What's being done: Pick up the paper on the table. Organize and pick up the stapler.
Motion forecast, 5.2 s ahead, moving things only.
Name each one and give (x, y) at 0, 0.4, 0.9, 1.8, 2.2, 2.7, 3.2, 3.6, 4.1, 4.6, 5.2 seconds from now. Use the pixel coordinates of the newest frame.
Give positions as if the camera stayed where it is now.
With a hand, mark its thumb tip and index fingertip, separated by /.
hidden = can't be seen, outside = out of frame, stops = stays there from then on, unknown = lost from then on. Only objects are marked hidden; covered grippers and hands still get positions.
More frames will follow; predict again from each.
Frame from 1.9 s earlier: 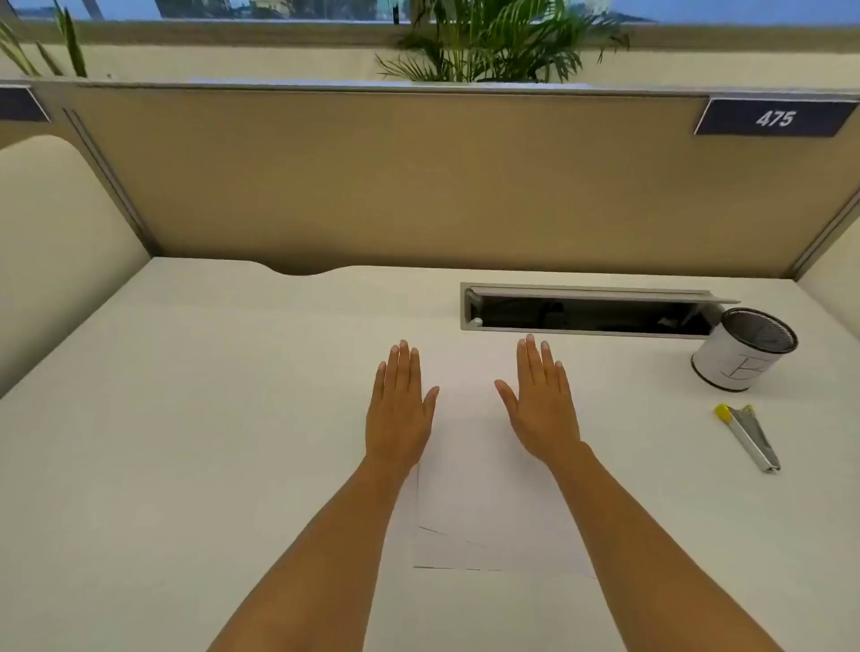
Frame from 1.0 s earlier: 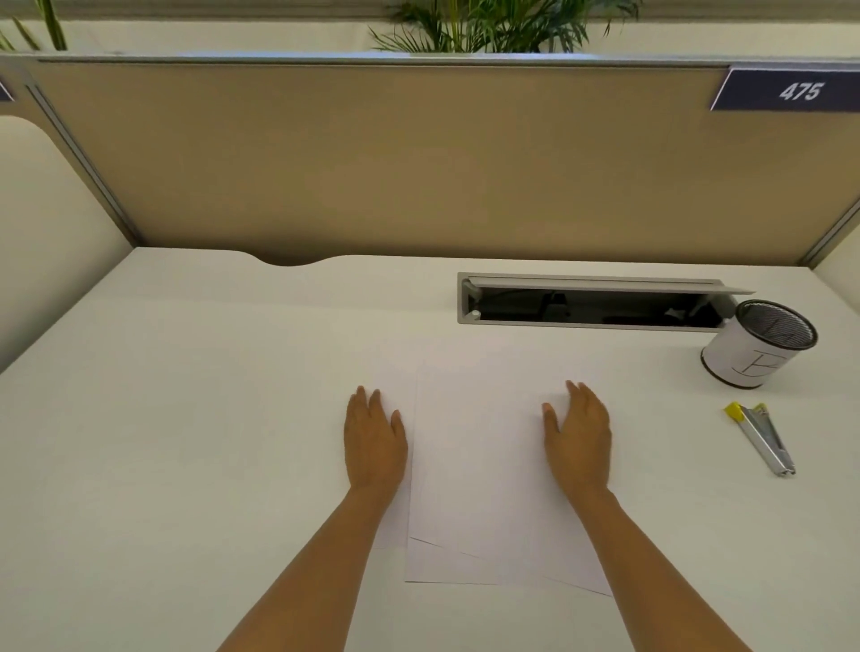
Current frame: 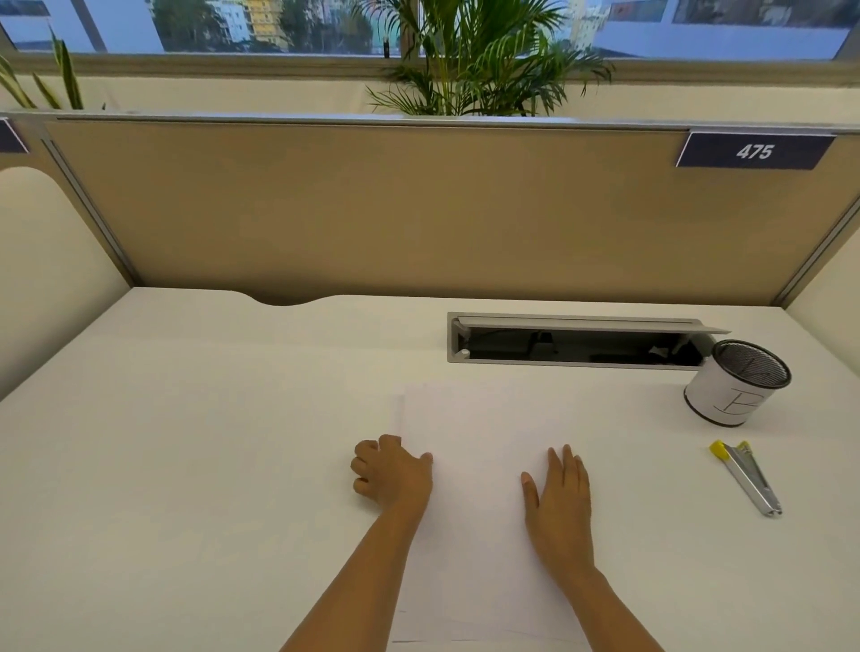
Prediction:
stack of white paper sheets: (484, 504) (488, 501) (483, 476) (492, 401) (493, 400) (443, 326) (476, 387) (470, 448) (468, 460) (475, 372) (469, 379)
left hand: (425, 453)/(394, 444) (425, 452)/(403, 431) (420, 433)/(417, 412) (441, 375)/(420, 340) (437, 373)/(437, 373) (391, 346)/(388, 333) (356, 379)/(343, 366) (356, 454)/(345, 435) (355, 442)/(348, 440) (364, 392)/(367, 376) (369, 402)/(370, 391)
right hand: (530, 472)/(556, 445) (528, 472)/(557, 445) (543, 470)/(586, 441) (529, 407)/(549, 382) (522, 428)/(536, 407) (563, 405)/(572, 384) (548, 421)/(558, 397) (558, 435)/(581, 419) (560, 468)/(575, 447) (570, 406)/(572, 390) (555, 419)/(557, 405)

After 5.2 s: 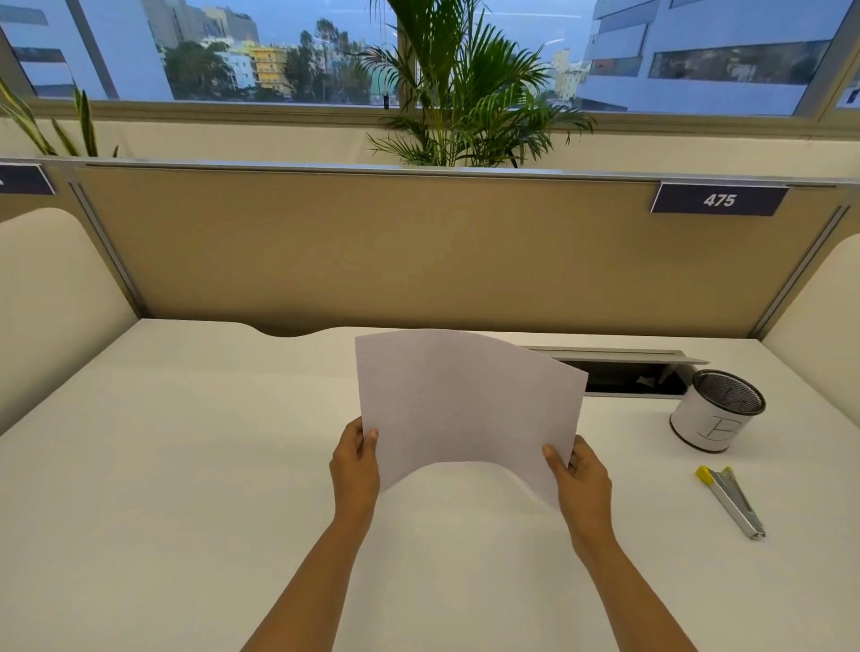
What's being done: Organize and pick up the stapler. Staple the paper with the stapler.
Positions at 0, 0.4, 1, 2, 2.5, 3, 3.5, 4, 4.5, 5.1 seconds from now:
stack of white paper sheets: (466, 406) (482, 395) (513, 386) (523, 382) (502, 375) (506, 366) (509, 354) (516, 333) (536, 335) (546, 341)
silver stapler with yellow tip: (732, 501) (732, 501) (732, 501) (732, 501) (730, 487) (728, 492) (583, 466) (499, 472) (478, 473) (475, 475)
left hand: (372, 429)/(372, 418) (377, 413)/(382, 408) (399, 415)/(399, 409) (424, 426)/(421, 417) (422, 425)/(419, 416) (428, 417)/(429, 409) (426, 407)/(427, 397) (426, 390)/(424, 377) (434, 391)/(435, 378) (440, 392)/(438, 378)
right hand: (547, 444)/(549, 431) (563, 423)/(574, 410) (612, 398)/(624, 384) (658, 412)/(654, 408) (716, 482)/(741, 475) (735, 506)/(749, 503) (583, 469)/(564, 455) (503, 428)/(470, 448) (471, 413)/(442, 442) (464, 414)/(448, 443)

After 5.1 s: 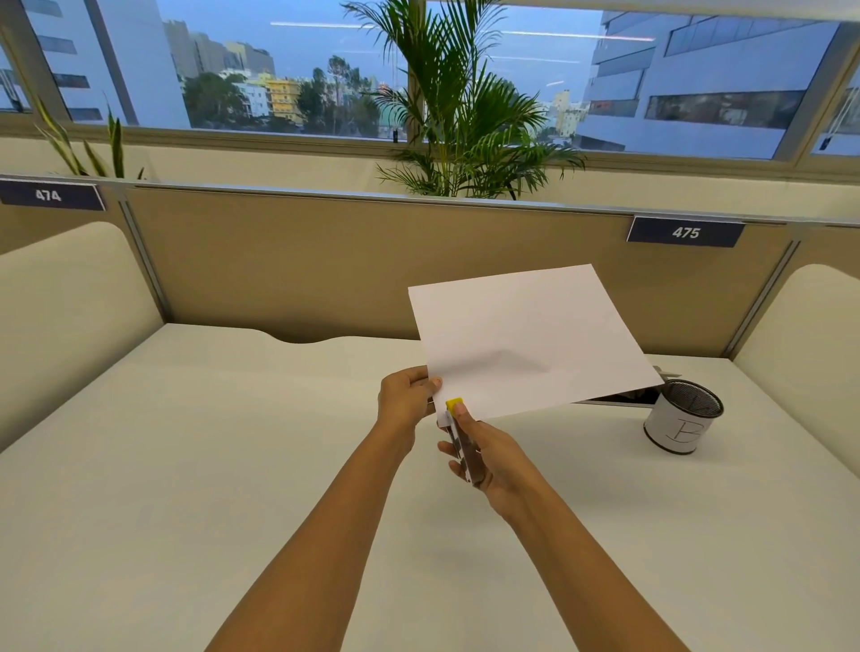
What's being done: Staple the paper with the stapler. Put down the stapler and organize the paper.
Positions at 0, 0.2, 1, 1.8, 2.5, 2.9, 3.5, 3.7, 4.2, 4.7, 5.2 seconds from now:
stack of white paper sheets: (527, 341) (526, 341) (525, 345) (502, 383) (499, 393) (497, 401) (509, 404) (523, 386) (530, 391) (527, 387) (498, 287)
silver stapler with yellow tip: (464, 442) (462, 442) (466, 447) (616, 462) (682, 470) (680, 472) (696, 484) stops
left hand: (437, 382)/(435, 372) (436, 383)/(435, 373) (438, 381)/(438, 369) (427, 340)/(427, 331) (453, 321)/(448, 315) (453, 319)/(448, 314) (457, 288)/(454, 283) (442, 275)/(442, 267) (435, 249)/(438, 248) (435, 245)/(440, 247) (533, 279)/(512, 273)
right hand: (456, 397)/(443, 423) (454, 400)/(441, 424) (461, 402)/(440, 428) (606, 463)/(614, 460) (680, 482)/(688, 485) (677, 485)/(701, 479) (571, 369)/(565, 361) (589, 357)/(585, 348) (601, 354)/(599, 342) (603, 355)/(603, 343) (507, 360)/(526, 311)

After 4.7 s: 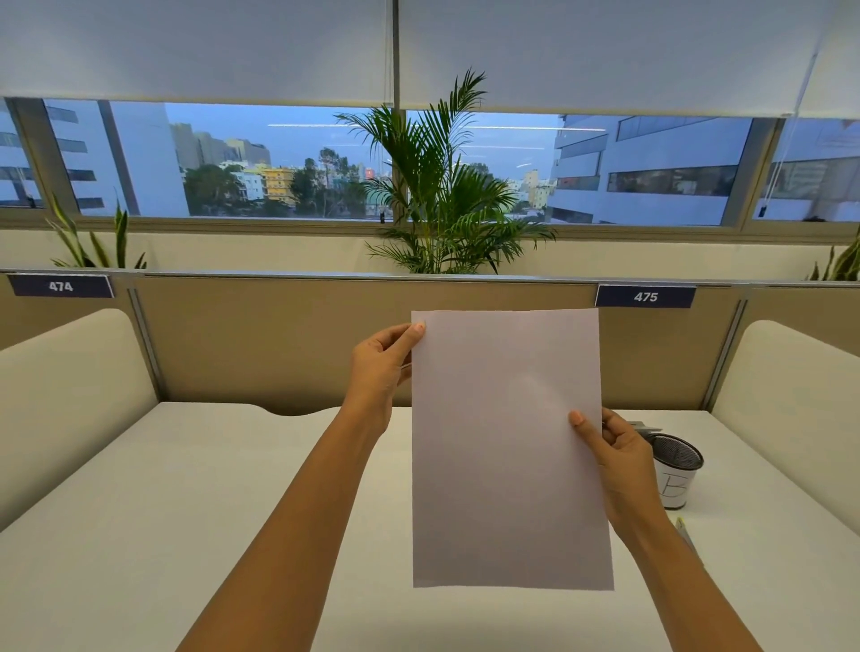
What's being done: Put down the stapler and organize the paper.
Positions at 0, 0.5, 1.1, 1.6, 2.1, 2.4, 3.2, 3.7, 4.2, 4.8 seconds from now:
stack of white paper sheets: (509, 448) (476, 358) (476, 448) (481, 446) (480, 448) (476, 455) (468, 447) (453, 398) (415, 422) (385, 441)
left hand: (420, 324)/(425, 325) (505, 351)/(489, 344) (413, 357)/(425, 343) (410, 359)/(419, 347) (412, 360)/(420, 347) (406, 364)/(413, 351) (394, 367)/(392, 356) (519, 445)/(483, 382) (379, 397)/(386, 373) (333, 468)/(331, 462)
right hand: (574, 414)/(574, 403) (490, 423)/(502, 378) (573, 349)/(563, 344) (565, 337)/(564, 331) (568, 324)/(567, 326) (570, 331)/(562, 331) (537, 370)/(540, 360) (494, 354)/(499, 350) (462, 379)/(480, 366) (432, 466)/(448, 460)

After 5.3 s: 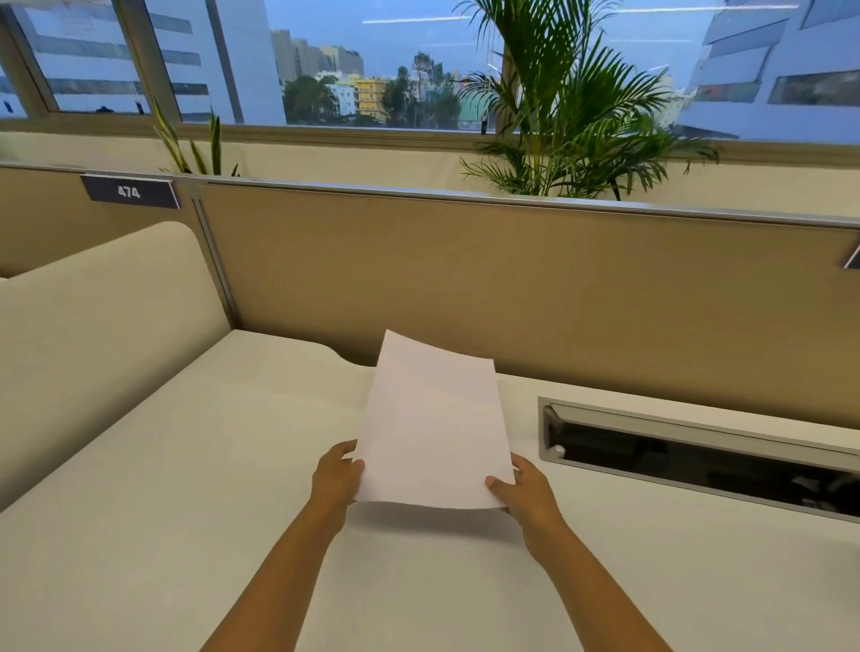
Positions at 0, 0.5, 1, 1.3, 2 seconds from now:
left hand: (355, 464)/(357, 444) (351, 448)/(347, 436) (346, 459)/(340, 441) (350, 460)/(339, 448) (369, 476)/(349, 449)
right hand: (486, 478)/(500, 459) (463, 490)/(483, 453) (461, 494)/(484, 461) (460, 496)/(489, 462) (479, 490)/(485, 464)

